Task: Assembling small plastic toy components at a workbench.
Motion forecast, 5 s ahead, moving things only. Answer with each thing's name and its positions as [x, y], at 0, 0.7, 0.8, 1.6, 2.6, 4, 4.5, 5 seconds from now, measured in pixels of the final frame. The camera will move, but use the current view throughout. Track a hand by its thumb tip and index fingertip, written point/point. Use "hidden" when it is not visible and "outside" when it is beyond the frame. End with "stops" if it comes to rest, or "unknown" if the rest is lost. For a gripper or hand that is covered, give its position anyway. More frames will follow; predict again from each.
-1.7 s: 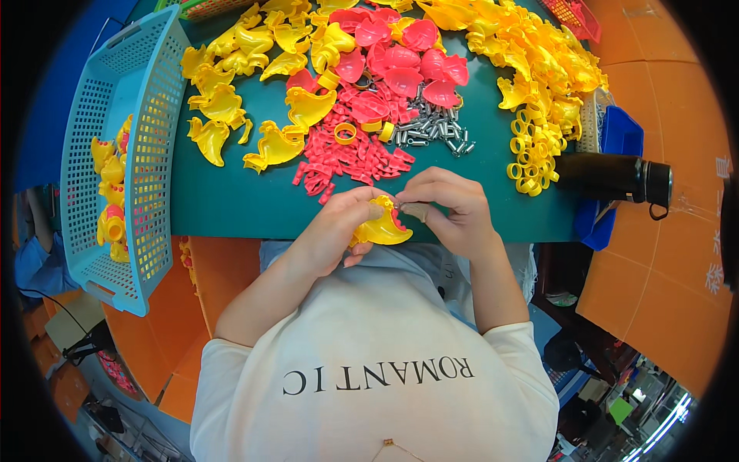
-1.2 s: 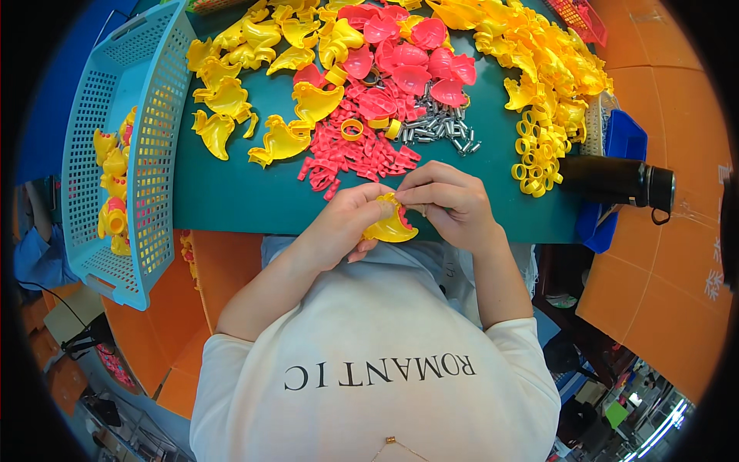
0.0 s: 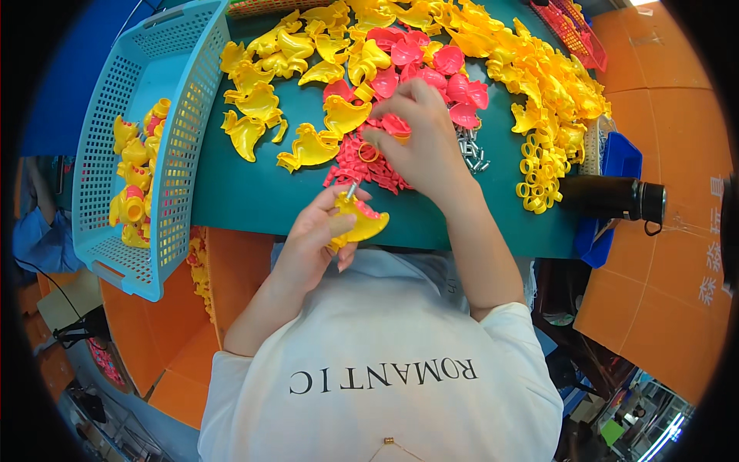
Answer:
yellow toy half shell with metal spring: [360, 224] [312, 187] [310, 185] [318, 188] [340, 157] [288, 198] [360, 228] [392, 216]
pink oval belly piece: [337, 91] [337, 91] [337, 91] [338, 95] [364, 152] [269, 211] [337, 230] [371, 216]
yellow toy half shell: hidden hidden hidden hidden hidden hidden [545, 97] [475, 208]
yellow plastic ring: [368, 151] [403, 166] [406, 168] stops
left hand: [352, 212]/[361, 193] [305, 180]/[309, 161] [302, 180]/[305, 161] [314, 189]/[308, 167] [292, 151]/[326, 125] [265, 211]/[281, 181] [327, 226]/[357, 210] [361, 206]/[384, 197]
right hand: [371, 135]/[380, 116] [404, 173]/[405, 162] [407, 177]/[409, 166] [351, 106]/[348, 95] [385, 154]/[382, 147] [379, 178]/[377, 159] [539, 90]/[547, 81] [488, 196]/[480, 181]

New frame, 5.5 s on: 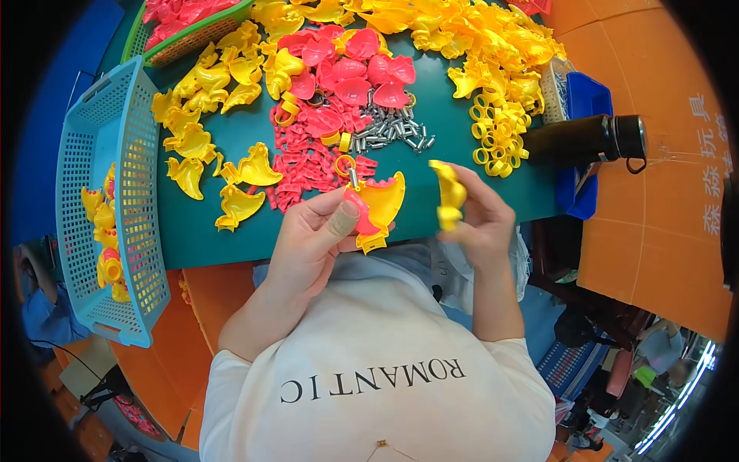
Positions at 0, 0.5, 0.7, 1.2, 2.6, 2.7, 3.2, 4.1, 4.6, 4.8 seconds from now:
yellow toy half shell with metal spring: [381, 208] [398, 215] [395, 218] [379, 220] [376, 239] [374, 241] [370, 221] [319, 210] [368, 236] [377, 237]
pink oval belly piece: [359, 213] [381, 223] [383, 222] [388, 228] [391, 255] [388, 256] [381, 239] [297, 203] [349, 224] hidden
yellow toy half shell: [448, 195] [439, 229] [432, 228] [408, 225] [409, 239] [406, 240] [402, 224] [331, 208] [377, 233] [387, 236]
yellow plastic ring: hidden hidden hidden hidden hidden hidden hidden [509, 173] [523, 203] [523, 203]
left hand: [350, 202]/[375, 200] [380, 223]/[385, 188] [381, 221]/[388, 187] [381, 232]/[383, 184] [377, 266]/[378, 207] [381, 269]/[377, 205] [385, 259]/[376, 187] [318, 217]/[322, 184] [366, 234]/[376, 207] [374, 238]/[384, 213]
right hand: [437, 246]/[451, 168] [422, 294]/[440, 192] [413, 284]/[435, 194] [390, 273]/[406, 205] [417, 275]/[408, 226] [421, 278]/[411, 229] [406, 261]/[404, 212] [493, 174]/[502, 156] [521, 231]/[534, 219] [494, 203]/[521, 184]

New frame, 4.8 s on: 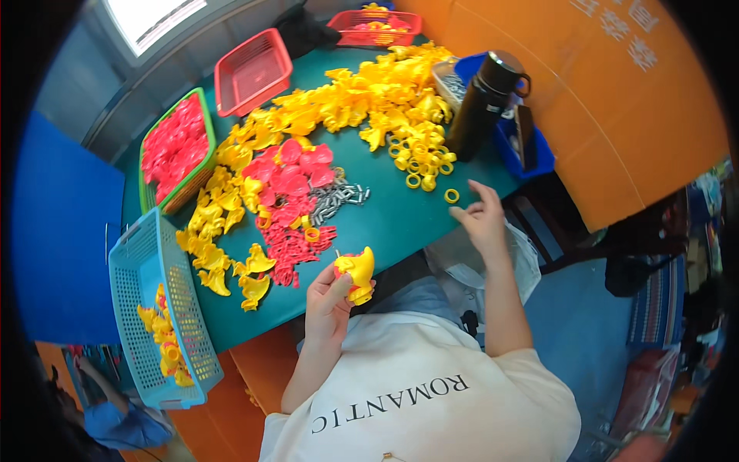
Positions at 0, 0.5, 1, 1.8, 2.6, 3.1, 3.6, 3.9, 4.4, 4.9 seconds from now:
yellow toy half shell with metal spring: [352, 276] [349, 279] [350, 256] [333, 252] [328, 254] [339, 261] [336, 262] [331, 263] [331, 260] [314, 257]
pink oval belly piece: hidden hidden hidden [332, 254] [336, 257] [352, 264] [348, 267] [345, 270] [344, 268] [324, 261]
yellow toy half shell: [359, 273] [356, 275] [358, 254] [345, 249] [339, 243] [350, 247] [345, 249] [340, 251] [340, 247] [327, 248]
yellow plastic ring: [451, 195] [417, 179] [398, 180] [368, 184] stops
left hand: [346, 276]/[353, 258] [344, 278]/[350, 262] [343, 259]/[348, 243] [340, 257]/[328, 234] [345, 264]/[328, 229] [341, 278]/[330, 238] [345, 287]/[327, 246] [342, 288]/[319, 245] [341, 287]/[322, 246] [335, 276]/[313, 235]
right hand: [456, 212]/[471, 183] [411, 184]/[426, 159] [415, 156]/[418, 157] [360, 259]/[341, 219] [355, 280]/[341, 231] [369, 278]/[352, 235] [364, 276]/[347, 234] [367, 280]/[345, 241] [364, 270]/[344, 239] [345, 298]/[327, 235]

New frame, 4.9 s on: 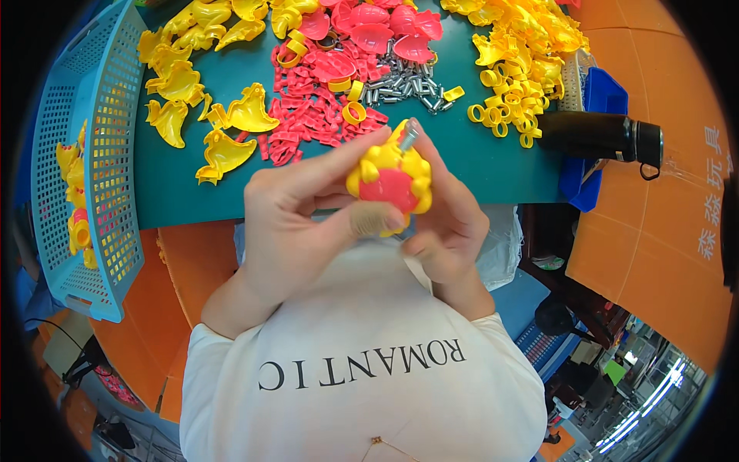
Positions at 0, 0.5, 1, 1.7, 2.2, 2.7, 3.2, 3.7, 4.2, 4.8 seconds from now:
yellow toy half shell with metal spring: [372, 173] [360, 175] [382, 165] [406, 198] [371, 168] [399, 184] [398, 189] [395, 188] [387, 189] [397, 200]
pink oval belly piece: [388, 189] [370, 176] [372, 161] [391, 198] [347, 169] [382, 193] [391, 200] [391, 195] [394, 194] [413, 211]
yellow toy half shell: [417, 181] [402, 188] [420, 143] [441, 142] [433, 156] [456, 199] [447, 204] [447, 201] [436, 200] [438, 203]
left hand: [395, 222]/[381, 133] [379, 192]/[367, 135] [375, 165]/[375, 137] [387, 206]/[395, 157] [337, 175]/[351, 133] [376, 216]/[376, 148] [389, 231]/[385, 152] [393, 222]/[384, 144] [399, 220]/[392, 144] [401, 232]/[404, 148]
right hand: [394, 261]/[418, 154] [383, 239]/[409, 156] [445, 164]/[433, 131] [423, 179]/[419, 160] [425, 185]/[444, 135] [438, 275]/[459, 154] [414, 270]/[450, 161] [414, 265]/[450, 159] [407, 261]/[440, 160] [414, 262]/[446, 175]

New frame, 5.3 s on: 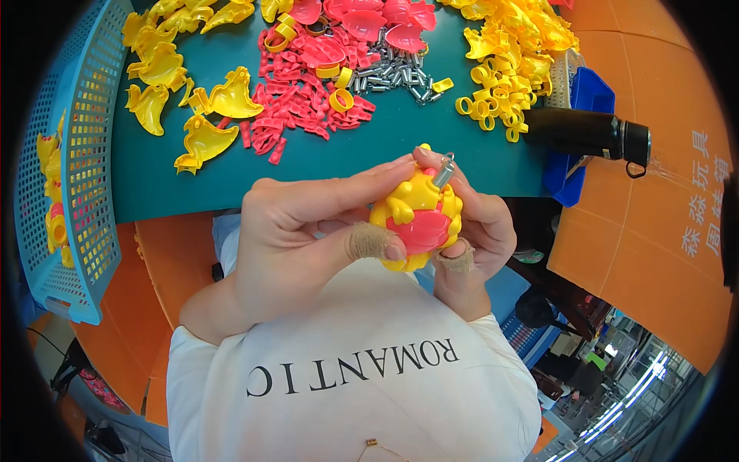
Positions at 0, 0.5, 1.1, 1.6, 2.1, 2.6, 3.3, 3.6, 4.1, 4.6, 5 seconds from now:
yellow toy half shell with metal spring: [403, 208] [403, 183] [381, 177] [357, 180] [353, 174] [510, 159] [441, 184] [386, 184] [375, 175] [73, 139] hidden
pink oval belly piece: [420, 231] [412, 203] [383, 172] [449, 159] [494, 153] [525, 149] [470, 177] [390, 176] [211, 149] hidden hidden
yellow toy half shell: [448, 211] [445, 190] [394, 159] [373, 174] [367, 167] [513, 143] [453, 156] [395, 165] [382, 172] [82, 126] hidden
yellow plastic ring: hidden hidden hidden hidden hidden hidden [397, 164] [362, 174] hidden hidden hidden
bunch of yellow toy shells: [178, 21] [178, 21] [178, 21] [178, 21] [178, 21] [178, 21] [178, 21] [178, 21] [178, 21] [178, 21] [196, 2]
left hand: [395, 250]/[407, 166] [401, 246]/[408, 138] [364, 219]/[379, 161] [357, 190]/[362, 165] [360, 185]/[365, 163] [454, 113]/[456, 108] [411, 181]/[424, 141] [364, 183]/[372, 138] [362, 198]/[377, 165] unknown
right hand: [448, 266]/[449, 184] [429, 260]/[478, 147] [384, 215]/[402, 150] [374, 194]/[375, 156] [358, 195]/[366, 148] [533, 161]/[523, 144] [463, 205]/[476, 133] [380, 213]/[401, 144] [369, 194]/[366, 147] [309, 168]/[313, 64] outside

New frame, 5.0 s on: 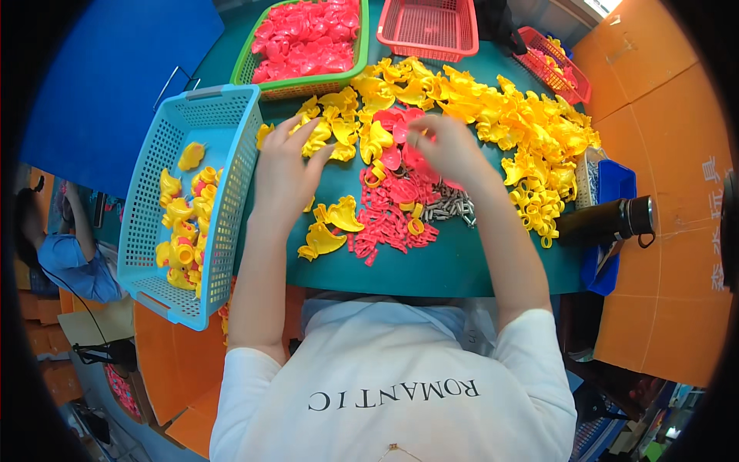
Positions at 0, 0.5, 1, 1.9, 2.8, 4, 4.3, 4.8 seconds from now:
bunch of yellow toy shells: [314, 133] [311, 145] [318, 179] [300, 169] stops
bunch of yellow toy shells: [390, 87] [388, 89] [348, 116] [322, 125] stops
yellow toy half shell: hidden hidden [409, 66] [409, 66] [409, 66] [405, 68] [392, 74] hidden
yellow toy half shell: hidden hidden hidden [377, 111] [377, 111] [396, 99] [348, 142] [337, 167]
left hand: [329, 150]/[314, 121] [364, 149]/[334, 116] [333, 185]/[317, 152] [325, 253]/[274, 222] [314, 248]/[277, 226] [387, 106]/[393, 96] [331, 166]/[334, 156] [297, 223]/[284, 207]
right hand: [411, 139]/[413, 128] [395, 70]/[386, 56] [369, 108]/[366, 105] [428, 80]/[429, 71] [419, 97]/[418, 94] [414, 85]/[409, 71] [402, 82]/[403, 69] [390, 91]/[385, 75]

